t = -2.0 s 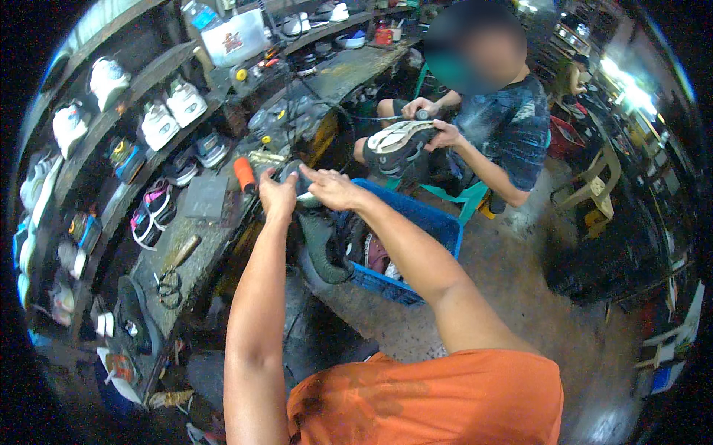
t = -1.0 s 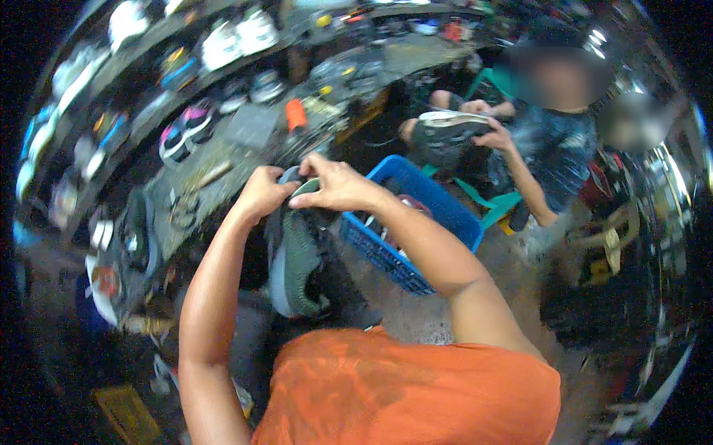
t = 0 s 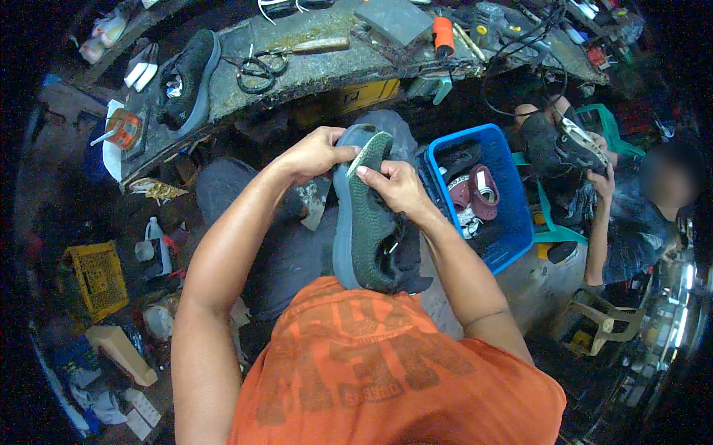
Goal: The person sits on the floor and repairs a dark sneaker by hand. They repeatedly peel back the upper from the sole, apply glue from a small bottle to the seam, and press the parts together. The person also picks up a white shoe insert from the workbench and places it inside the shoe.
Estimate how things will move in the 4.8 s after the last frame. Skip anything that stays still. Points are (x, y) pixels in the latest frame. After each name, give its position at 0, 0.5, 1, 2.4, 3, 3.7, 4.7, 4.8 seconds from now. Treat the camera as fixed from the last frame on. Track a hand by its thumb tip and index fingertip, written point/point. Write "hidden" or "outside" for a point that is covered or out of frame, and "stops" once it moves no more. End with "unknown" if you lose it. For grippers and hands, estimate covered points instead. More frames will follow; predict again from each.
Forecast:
dark green knit sneaker with gray sole: (365, 214) (368, 214) (366, 223) (357, 184) (348, 196) (359, 222) (360, 232) (358, 226)
left hand: (360, 153)/(362, 152) (378, 155)/(370, 150) (364, 178)/(366, 166) (350, 139)/(345, 133) (341, 145)/(334, 147) (345, 189)/(347, 184) (330, 190)/(337, 179) (349, 176)/(351, 167)
right hand: (359, 173)/(370, 187) (370, 177)/(379, 191) (376, 196)/(373, 197) (352, 192)/(375, 184) (324, 194)/(366, 196) (357, 224)/(387, 240) (356, 244)/(382, 256) (353, 227)/(376, 240)

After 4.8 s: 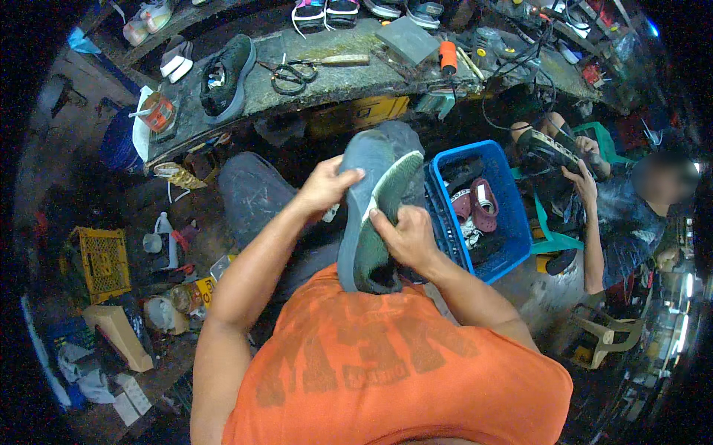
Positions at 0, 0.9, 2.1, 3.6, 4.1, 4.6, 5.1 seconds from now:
dark green knit sneaker with gray sole: (373, 214) (359, 206) (364, 198) (353, 133) (334, 162) (359, 170) (389, 128)
left hand: (367, 169)/(368, 165) (352, 175)/(343, 184) (348, 194)/(337, 192) (323, 158)/(333, 141) (331, 192)/(332, 170) (366, 172)/(342, 155) (399, 131)/(367, 123)
right hand: (370, 212)/(389, 227) (364, 203)/(369, 212) (373, 193)/(373, 193) (362, 221)/(366, 201) (386, 196)/(376, 171) (411, 198)/(414, 175) (427, 172)/(442, 148)

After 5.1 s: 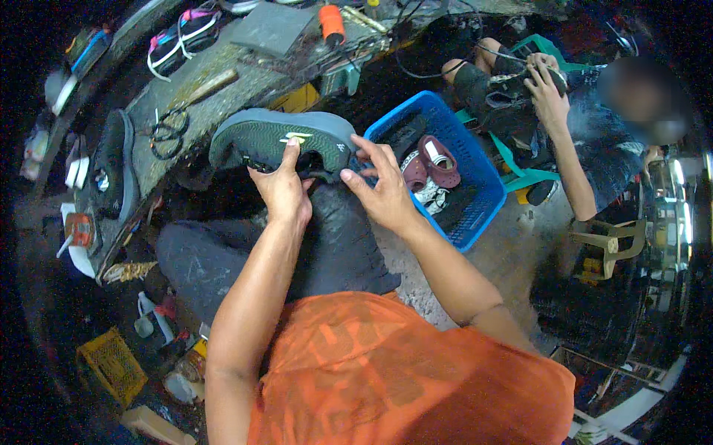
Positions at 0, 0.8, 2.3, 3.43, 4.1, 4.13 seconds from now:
dark green knit sneaker with gray sole: (284, 142) (299, 126) (317, 182) (338, 192) stops
left hand: (296, 140)/(264, 142) (318, 126)/(271, 138) (301, 180)/(268, 169) (344, 187)/(329, 198) (343, 191)/(326, 205) (342, 192)/(324, 208)
right hand: (344, 176)/(355, 139) (370, 148)/(362, 127) (354, 181)/(340, 168) (353, 159)/(357, 161) (362, 181)/(360, 181) (362, 180)/(360, 181)

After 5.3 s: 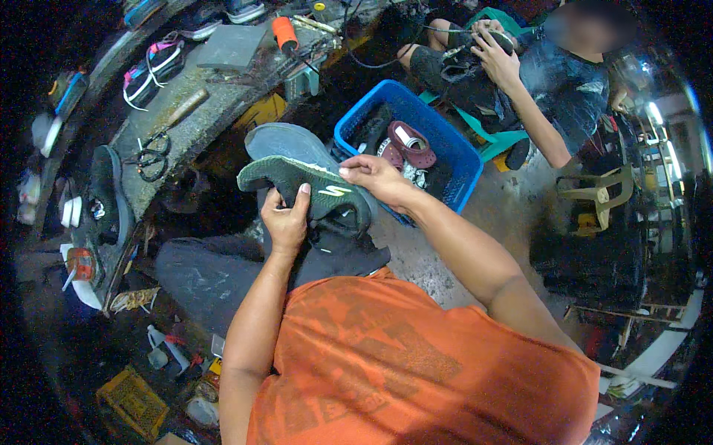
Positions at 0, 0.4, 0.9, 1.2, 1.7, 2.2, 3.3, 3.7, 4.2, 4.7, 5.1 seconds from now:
dark green knit sneaker with gray sole: (306, 180) (288, 185) (291, 209) (281, 208) (276, 210) (277, 209) (276, 214) (277, 212) stops
small white glue bottle: hidden hidden hidden hidden hidden hidden (329, 163) (336, 146) (313, 139) (302, 135) (302, 131)
left hand: (303, 186)/(301, 189) (265, 200)/(240, 195) (313, 223)/(281, 188) (309, 221)/(276, 186) (304, 221)/(273, 186) (303, 229)/(273, 177) (281, 174)/(254, 173) (288, 167)/(264, 167) (292, 166)/(268, 165) stops
right hand: (344, 171)/(340, 172) (331, 184)/(320, 165) outside unknown

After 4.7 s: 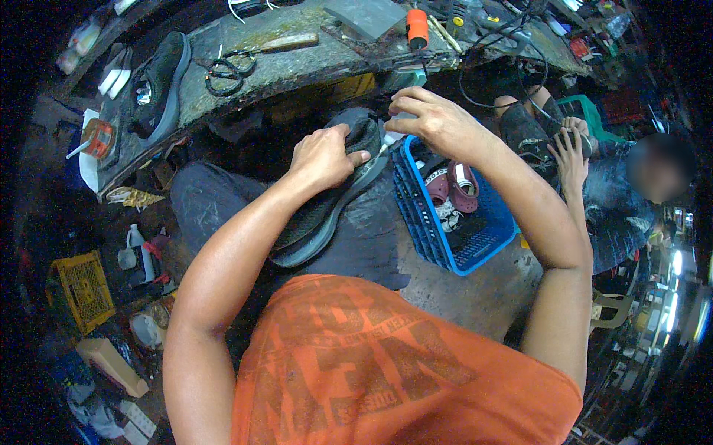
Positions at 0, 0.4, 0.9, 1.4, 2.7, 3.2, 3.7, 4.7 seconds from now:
dark green knit sneaker with gray sole: (330, 195) (330, 195) (332, 187) (333, 193) (343, 176) (264, 228) (327, 197) (325, 202)
small white glue bottle: (393, 135) (393, 131) (425, 140) (420, 154) (420, 116) (317, 154) (389, 147) (400, 226)
left hand: (367, 158)/(344, 141) (363, 157)/(344, 139) (372, 150)/(342, 127) (372, 148)/(350, 135) (363, 174)/(345, 141) (260, 269)/(222, 247) (334, 191)/(343, 194) (369, 181)/(372, 187)
right hand: (412, 133)/(390, 125) (415, 127)/(390, 121) (419, 150)/(416, 127) (419, 167)/(416, 142) (415, 118)/(415, 106) (308, 170)/(319, 130) (380, 160)/(389, 134) (394, 223)/(394, 226)

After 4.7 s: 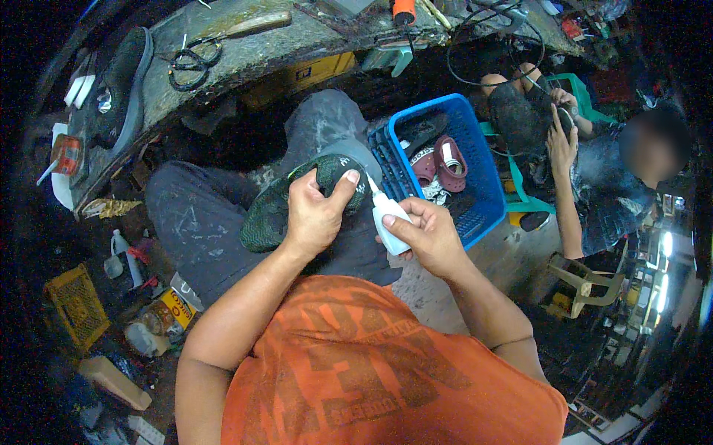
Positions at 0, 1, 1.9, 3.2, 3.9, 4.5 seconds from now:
dark green knit sneaker with gray sole: (306, 198) (299, 197) (293, 201) (292, 206) (294, 194) (293, 192)
small white glue bottle: (389, 220) (397, 151) (360, 141) (391, 174) (403, 175) (404, 173)
left hand: (353, 173)/(357, 178) (350, 176)/(354, 172) (324, 183)/(327, 181) (324, 187)/(342, 186) (339, 173)/(342, 170) (341, 171)/(344, 173)
right hand: (383, 218)/(382, 220) (359, 168)/(373, 149) (340, 146)/(356, 136) (357, 188)/(377, 163) (401, 190)/(412, 167) (405, 184)/(416, 168)

